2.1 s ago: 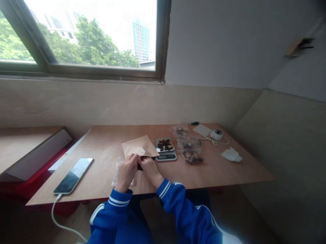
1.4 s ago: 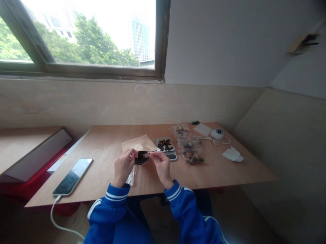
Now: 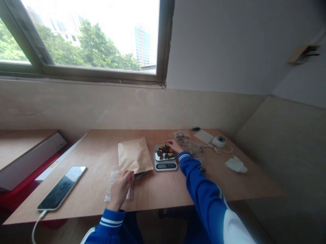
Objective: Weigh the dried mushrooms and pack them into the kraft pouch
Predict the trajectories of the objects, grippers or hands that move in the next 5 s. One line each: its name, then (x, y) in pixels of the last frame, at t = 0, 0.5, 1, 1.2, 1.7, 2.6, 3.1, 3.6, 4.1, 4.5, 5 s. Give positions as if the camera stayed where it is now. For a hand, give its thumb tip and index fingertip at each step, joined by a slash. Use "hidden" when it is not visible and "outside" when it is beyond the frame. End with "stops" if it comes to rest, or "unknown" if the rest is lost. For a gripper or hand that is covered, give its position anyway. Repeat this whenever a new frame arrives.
brown kraft paper pouch: (135, 156) (135, 156) (135, 157) (135, 157) (135, 158) (135, 158) (135, 158) (135, 158) (136, 154) (138, 157) (143, 163)
clear zip bag with red seal: (115, 183) (115, 183) (115, 183) (115, 183) (116, 183) (119, 190) (117, 191) (103, 187) stops
left hand: (132, 176)/(133, 181) (131, 177)/(133, 182) (131, 180)/(134, 184) (132, 181)/(134, 184) (126, 191)/(127, 189) (128, 197)/(127, 197) (127, 199)/(125, 197) (131, 180)/(127, 170) (133, 171)/(136, 165) (132, 166)/(136, 162) (135, 180)/(140, 173)
right hand: (167, 143)/(165, 143) (167, 144)/(167, 144) (168, 145)/(170, 145) (168, 145)/(171, 145) (176, 146)/(179, 147) (176, 161)/(177, 160) (178, 160)/(175, 156) (181, 189)/(176, 189) (147, 189)/(143, 177) (142, 187)/(137, 181) (136, 172)/(127, 167)

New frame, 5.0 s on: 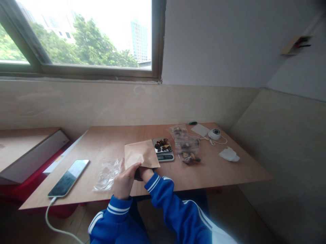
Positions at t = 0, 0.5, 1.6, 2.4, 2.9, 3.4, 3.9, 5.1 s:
brown kraft paper pouch: (141, 155) (139, 151) (135, 149) (129, 150) stops
dried mushroom piece: hidden hidden (141, 161) (154, 137) (154, 140) (155, 140) hidden hidden
left hand: (134, 169)/(138, 163) (133, 163)/(136, 158) (128, 160)/(131, 157) (125, 173)/(128, 168) (125, 174)/(127, 168) (125, 173)/(128, 168) (125, 174)/(127, 168) (122, 171)/(118, 164)
right hand: (135, 163)/(126, 159) (142, 167)/(135, 163) (144, 161)/(145, 160) (156, 136)/(154, 136) (156, 137)/(155, 139) (163, 136)/(160, 137) (179, 159)/(175, 161) (178, 160)/(174, 159)

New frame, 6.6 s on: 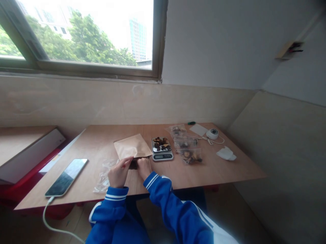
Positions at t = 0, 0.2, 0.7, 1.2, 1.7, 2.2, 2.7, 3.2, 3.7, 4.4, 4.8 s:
brown kraft paper pouch: (132, 147) (132, 146) (129, 147) (129, 148) (127, 150) stops
clear zip bag with red seal: (103, 178) (103, 178) (103, 178) (103, 178) (111, 178) (111, 182) (136, 164) (156, 168) (156, 154) (146, 145) (150, 151)
dried mushroom piece: hidden (135, 163) (159, 152) (160, 148) hidden hidden hidden hidden hidden hidden hidden
left hand: (130, 161)/(130, 157) (127, 159)/(127, 156) (125, 162)/(127, 160) (125, 164)/(126, 163) (109, 178)/(112, 170) (108, 183)/(107, 179) (138, 177)/(135, 168) (154, 177)/(155, 165) (148, 161)/(149, 152) (148, 151)/(145, 143) (148, 152)/(148, 154)
right hand: (137, 161)/(134, 162) (137, 163)/(133, 162) (160, 152)/(158, 151) (159, 153)/(157, 148) (167, 168)/(162, 165) (168, 173)/(162, 172) (147, 173)/(141, 173) (155, 172)/(159, 177) (166, 155)/(165, 156) (164, 147)/(166, 145) (165, 147)/(166, 145)

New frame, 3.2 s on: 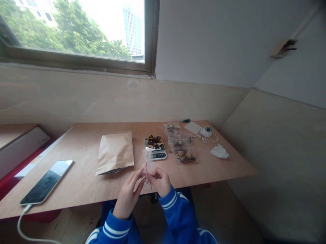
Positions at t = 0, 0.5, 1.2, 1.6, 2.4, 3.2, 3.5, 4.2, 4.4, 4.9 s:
clear zip bag with red seal: (147, 169) (149, 155) (138, 144) (142, 150) (146, 155) (142, 151) (143, 153) stops
dried mushroom piece: hidden hidden (160, 145) (161, 146) (151, 166) (153, 170) (160, 152) hidden hidden hidden
left hand: (145, 180)/(146, 167) (138, 163)/(139, 153) (139, 152)/(136, 143) (140, 153)/(139, 154) (144, 153)/(143, 151) (139, 154)/(138, 159) (140, 155)/(139, 160) (140, 157)/(140, 160) (141, 156)/(140, 159) (142, 155)/(142, 158)
right hand: (145, 174)/(151, 179) (158, 155)/(158, 156) (158, 146)/(160, 143) (159, 146)/(159, 144) (161, 141)/(161, 140) (154, 173)/(150, 169) (158, 153)/(157, 154) (155, 147)/(154, 139) (158, 145)/(155, 142) (157, 139)/(156, 137)

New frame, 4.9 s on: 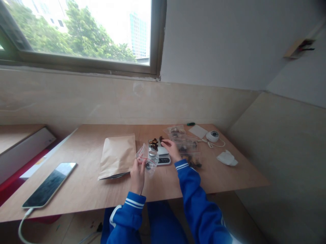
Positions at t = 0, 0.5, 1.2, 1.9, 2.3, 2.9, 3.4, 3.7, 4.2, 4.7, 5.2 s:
clear zip bag with red seal: (148, 159) (147, 161) (147, 161) (145, 162) (145, 163) (145, 164) (146, 164) (143, 165) (144, 165) (145, 165) (139, 164)
dark dried mushroom pieces: (161, 141) (151, 153) hidden hidden hidden hidden hidden hidden hidden hidden hidden
brown dried mushroom slices: hidden hidden hidden (154, 148) (155, 147) (161, 145) (150, 154) hidden hidden hidden hidden
left hand: (145, 160)/(145, 163) (146, 161)/(146, 164) (143, 163)/(142, 167) (141, 162)/(140, 167) (141, 164)/(140, 169) (141, 164)/(140, 170) (143, 165)/(141, 169) (137, 166)/(136, 172) (137, 166)/(136, 173) (139, 166)/(137, 173) (134, 164)/(133, 171)
right hand: (161, 143)/(160, 141) (150, 150)/(149, 150) (161, 147)/(160, 145) (153, 151)/(152, 145) (154, 151)/(152, 147) (160, 146)/(157, 144) (150, 156)/(145, 153) (152, 155)/(147, 150) (159, 153)/(158, 151) (160, 149)/(158, 145) (153, 147)/(155, 139)

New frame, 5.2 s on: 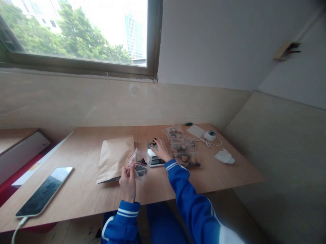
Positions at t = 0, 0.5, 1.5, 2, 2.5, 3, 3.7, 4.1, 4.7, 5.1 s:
clear zip bag with red seal: (139, 165) (137, 169) (143, 168) (140, 169) (144, 169) (145, 170) (152, 179) (157, 181) (147, 179) (151, 180)
left hand: (134, 166)/(133, 173) (132, 168)/(131, 173) (137, 167)/(136, 173) (135, 167)/(134, 175) (138, 168)/(136, 175) (139, 170)/(138, 176) (137, 170)/(136, 165) (143, 174)/(146, 172) (132, 175)/(130, 172) (134, 176)/(134, 173)
right hand: (152, 148)/(154, 140) (152, 145)/(151, 145) (147, 144)/(144, 145) (153, 146)/(153, 145) (148, 151)/(145, 147) (150, 174)/(156, 158) (168, 168)/(158, 161) (174, 167)/(164, 162) (184, 165)/(180, 168) (168, 170)/(166, 168)

